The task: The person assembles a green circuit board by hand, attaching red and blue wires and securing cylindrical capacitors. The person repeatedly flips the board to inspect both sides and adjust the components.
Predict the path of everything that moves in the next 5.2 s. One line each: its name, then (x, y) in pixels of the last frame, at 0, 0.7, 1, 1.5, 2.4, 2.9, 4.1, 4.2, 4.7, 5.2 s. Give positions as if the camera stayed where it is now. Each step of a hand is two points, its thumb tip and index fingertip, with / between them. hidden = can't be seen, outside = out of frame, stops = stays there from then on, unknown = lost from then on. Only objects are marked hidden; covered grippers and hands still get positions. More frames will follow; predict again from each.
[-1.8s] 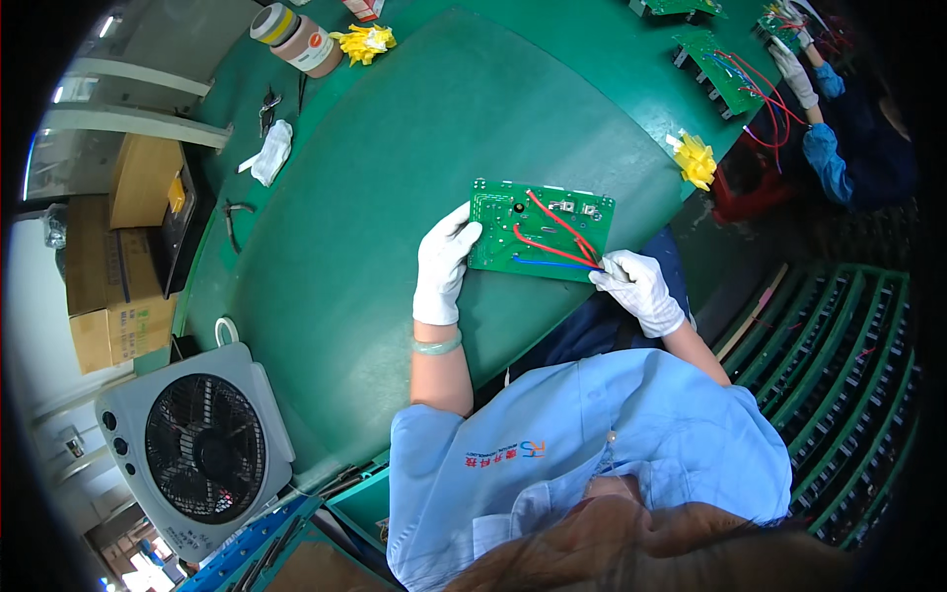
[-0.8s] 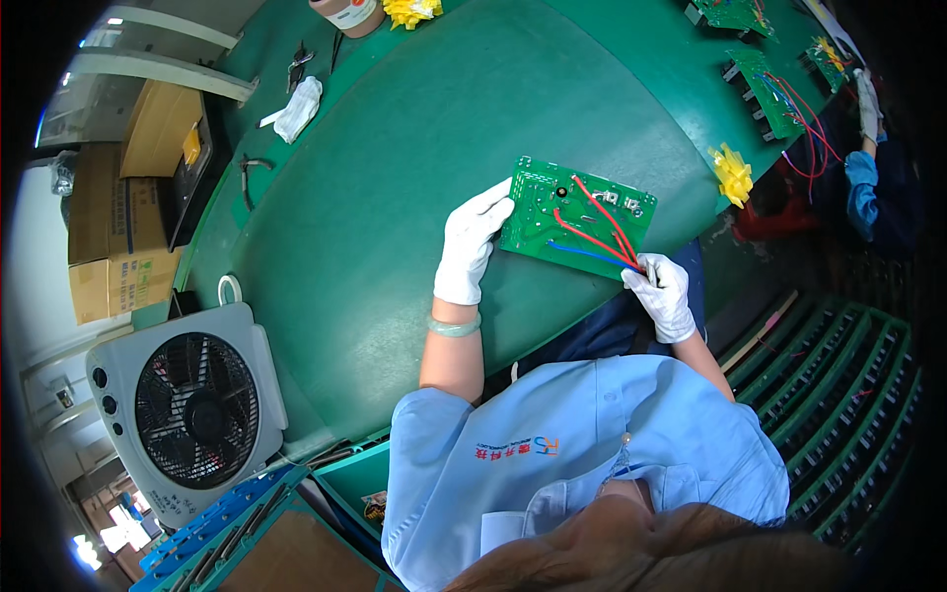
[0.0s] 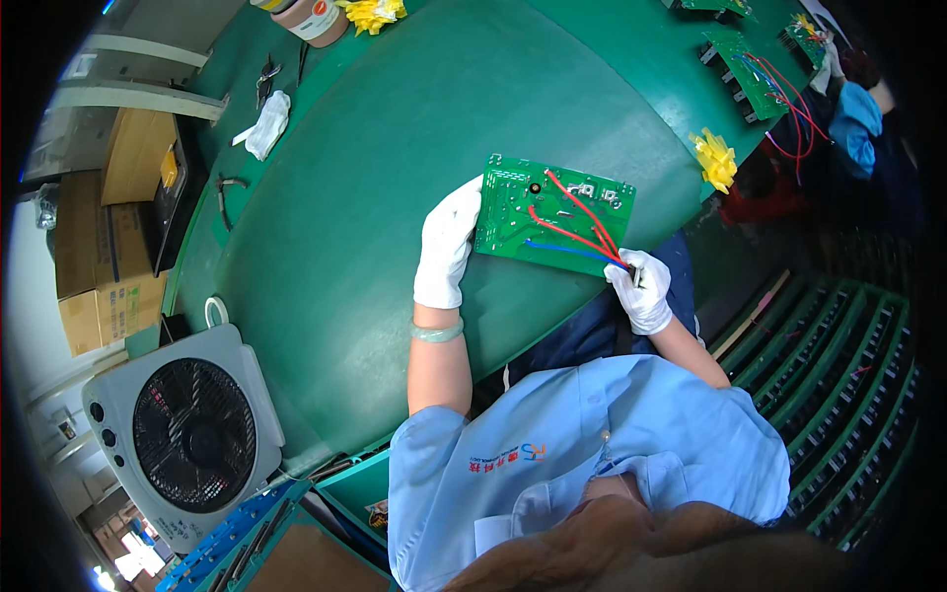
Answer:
green circuit board with capacitors and wires: (555, 216) (555, 218) (554, 219) (544, 218) (546, 214) (554, 197) stops
small blade with white-wrapped handle: (636, 275) (637, 280) (636, 282) (627, 282) (628, 281) (679, 229) (590, 222) (592, 223) (598, 260) (603, 254)
left hand: (476, 196)/(486, 175) (476, 199)/(488, 183) (474, 198)/(484, 181) (471, 187)/(480, 176) (468, 186)/(478, 174) (479, 172)/(487, 155) (499, 197)/(496, 169) (491, 189)/(489, 167) (490, 200)/(497, 170) (498, 207)/(504, 173)
right hand: (602, 271)/(619, 258) (602, 272)/(622, 260) (599, 272)/(620, 257) (592, 276)/(613, 261) (595, 271)/(613, 258) (663, 221)/(674, 198) (611, 246)/(610, 213) (610, 247)/(611, 211) (608, 254)/(600, 230) (605, 254)/(604, 224)

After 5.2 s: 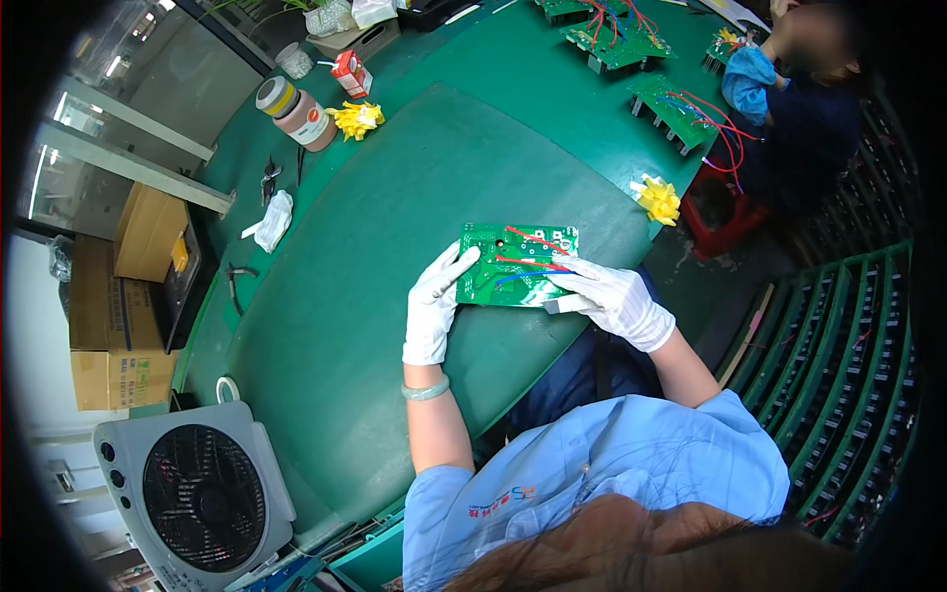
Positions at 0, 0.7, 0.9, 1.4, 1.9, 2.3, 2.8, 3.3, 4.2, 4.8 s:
green circuit board with capacitors and wires: (516, 266) (499, 262) (496, 265) (495, 265) (494, 264) (494, 264) (494, 264) (488, 265) (491, 263) (497, 262)
small blade with white-wrapped handle: (567, 303) (550, 210) (547, 212) (546, 212) (545, 213) (543, 214) (539, 214) (534, 213) (540, 213) (549, 208)
left hand: (473, 279)/(475, 250) (445, 266)/(450, 263) (444, 268)/(446, 262) (445, 270)/(444, 263) (442, 268)/(445, 263) (441, 267)/(445, 267) (439, 267)/(442, 264) (435, 267)/(435, 263) (439, 265)/(438, 262) (445, 273)/(440, 259)
right hand: (569, 303)/(563, 278) (547, 224)/(551, 221) (550, 228)/(551, 222) (548, 230)/(548, 223) (547, 229)/(548, 224) (544, 228)/(544, 223) (540, 227)/(540, 224) (537, 229)/(528, 218) (536, 226)/(538, 224) (547, 222)/(546, 218)

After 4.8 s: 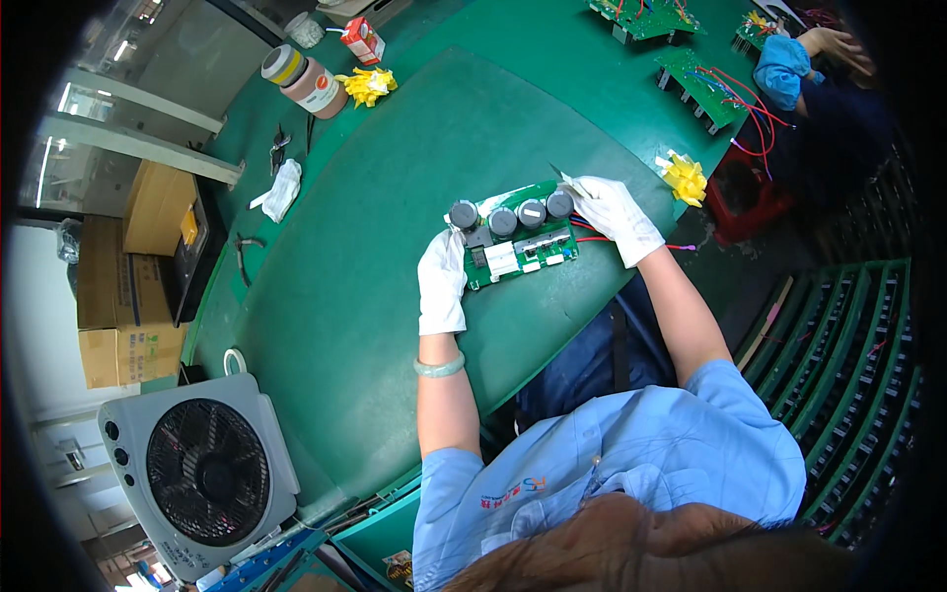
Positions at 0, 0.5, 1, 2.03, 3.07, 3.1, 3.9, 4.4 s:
green circuit board with capacitors and wires: (513, 235) (513, 235) (510, 239) (503, 256) (504, 251) (505, 251) (500, 245) (505, 243)
small blade with white-wrapped handle: (570, 181) (629, 118) (631, 80) (617, 82) (618, 79) (620, 78) (598, 73) (600, 72)
left hand: (459, 245)/(454, 230) (459, 236)/(458, 231) (454, 244)/(455, 238) (447, 259)/(450, 253) (449, 258)/(450, 248) (449, 258)/(450, 247) (444, 251)/(445, 242) (449, 244)/(448, 236)
right hand: (567, 195)/(567, 191) (628, 106)/(605, 109) (624, 66)/(618, 85) (606, 69)/(626, 72) (601, 75)/(607, 89) (601, 75)/(606, 89) (577, 72)/(596, 98) (581, 73)/(595, 96)

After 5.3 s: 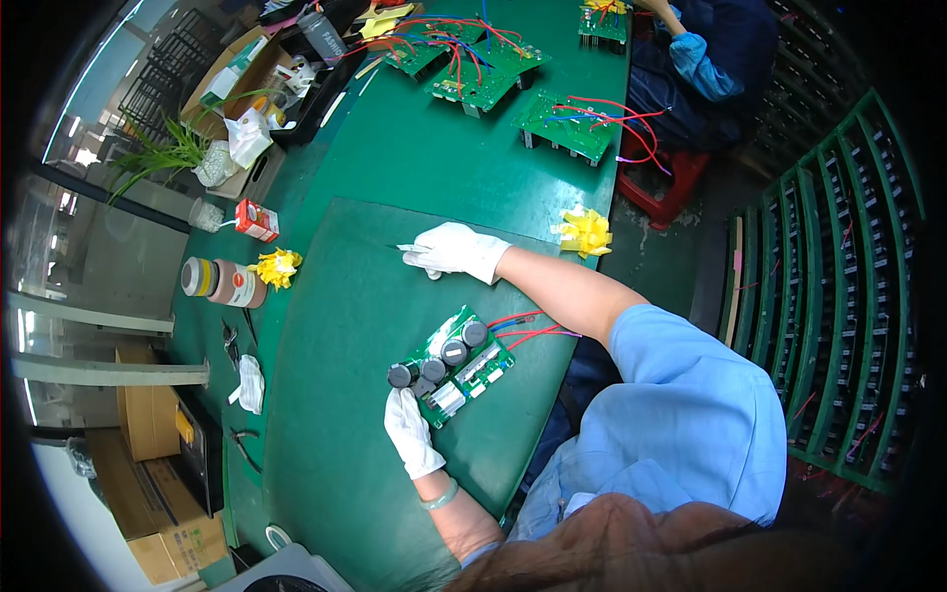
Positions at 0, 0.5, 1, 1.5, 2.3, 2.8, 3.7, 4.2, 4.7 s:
small blade with white-wrapped handle: (410, 247) (408, 249) (417, 241) (429, 209) (410, 253) (411, 254) (412, 251) (402, 265) (398, 270)
left hand: (404, 391)/(405, 381) (406, 391)/(405, 381) (415, 389)/(411, 382) (401, 390)/(402, 379) (403, 385)/(400, 376) (404, 387)/(400, 377) (403, 384)/(402, 375) (392, 390)/(391, 383) (383, 397)/(395, 386)
right hand: (406, 259)/(433, 270) (405, 261)/(433, 272) (409, 258)/(430, 265) (416, 231)/(436, 241) (421, 250)/(422, 243) (420, 250)/(422, 243) (422, 246)/(422, 240) (417, 258)/(416, 251) (416, 268)/(415, 260)

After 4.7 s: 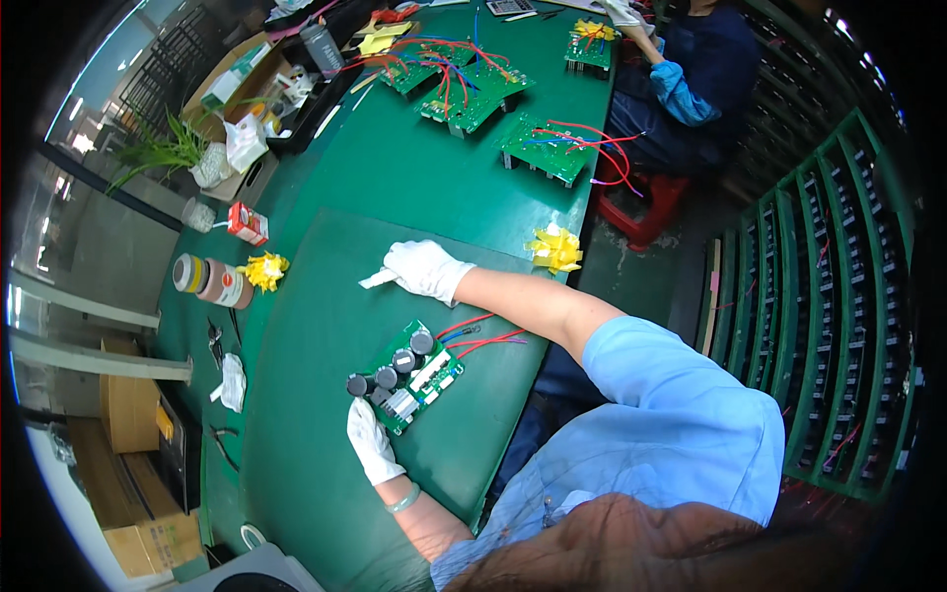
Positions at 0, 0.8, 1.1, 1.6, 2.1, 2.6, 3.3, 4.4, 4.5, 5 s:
small blade with white-wrapped handle: (379, 278) (380, 280) (378, 282) (378, 283) (459, 176) (454, 174) (450, 181) (444, 189) stops
left hand: (358, 398)/(370, 389) (361, 401)/(370, 395) (359, 403)/(368, 398) (360, 405)/(370, 398) (367, 404)/(372, 396) (370, 409)/(372, 402) stops
right hand: (396, 278)/(395, 270) (393, 279)/(396, 271) (393, 281)/(393, 274) (393, 281)/(392, 274) (437, 184)/(438, 191) (427, 199)/(447, 198) (424, 210)/(439, 191) (421, 222)/(433, 207) (422, 222)/(433, 206) (423, 222)/(442, 174)

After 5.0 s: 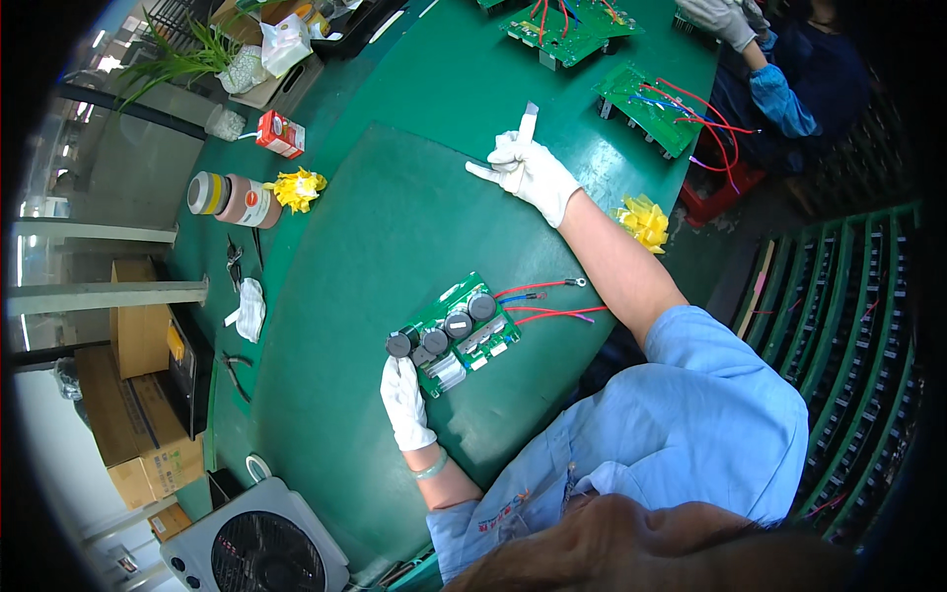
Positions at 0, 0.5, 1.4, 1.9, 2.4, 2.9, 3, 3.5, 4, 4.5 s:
left hand: (399, 358)/(409, 354) (405, 359)/(406, 350) (406, 362)/(405, 353) (404, 346)/(404, 335) stops
right hand: (497, 158)/(523, 105) (501, 154)/(537, 112) (505, 133)/(502, 127) (500, 145)/(497, 140) (510, 159)/(506, 145) (508, 163)/(499, 127) stops

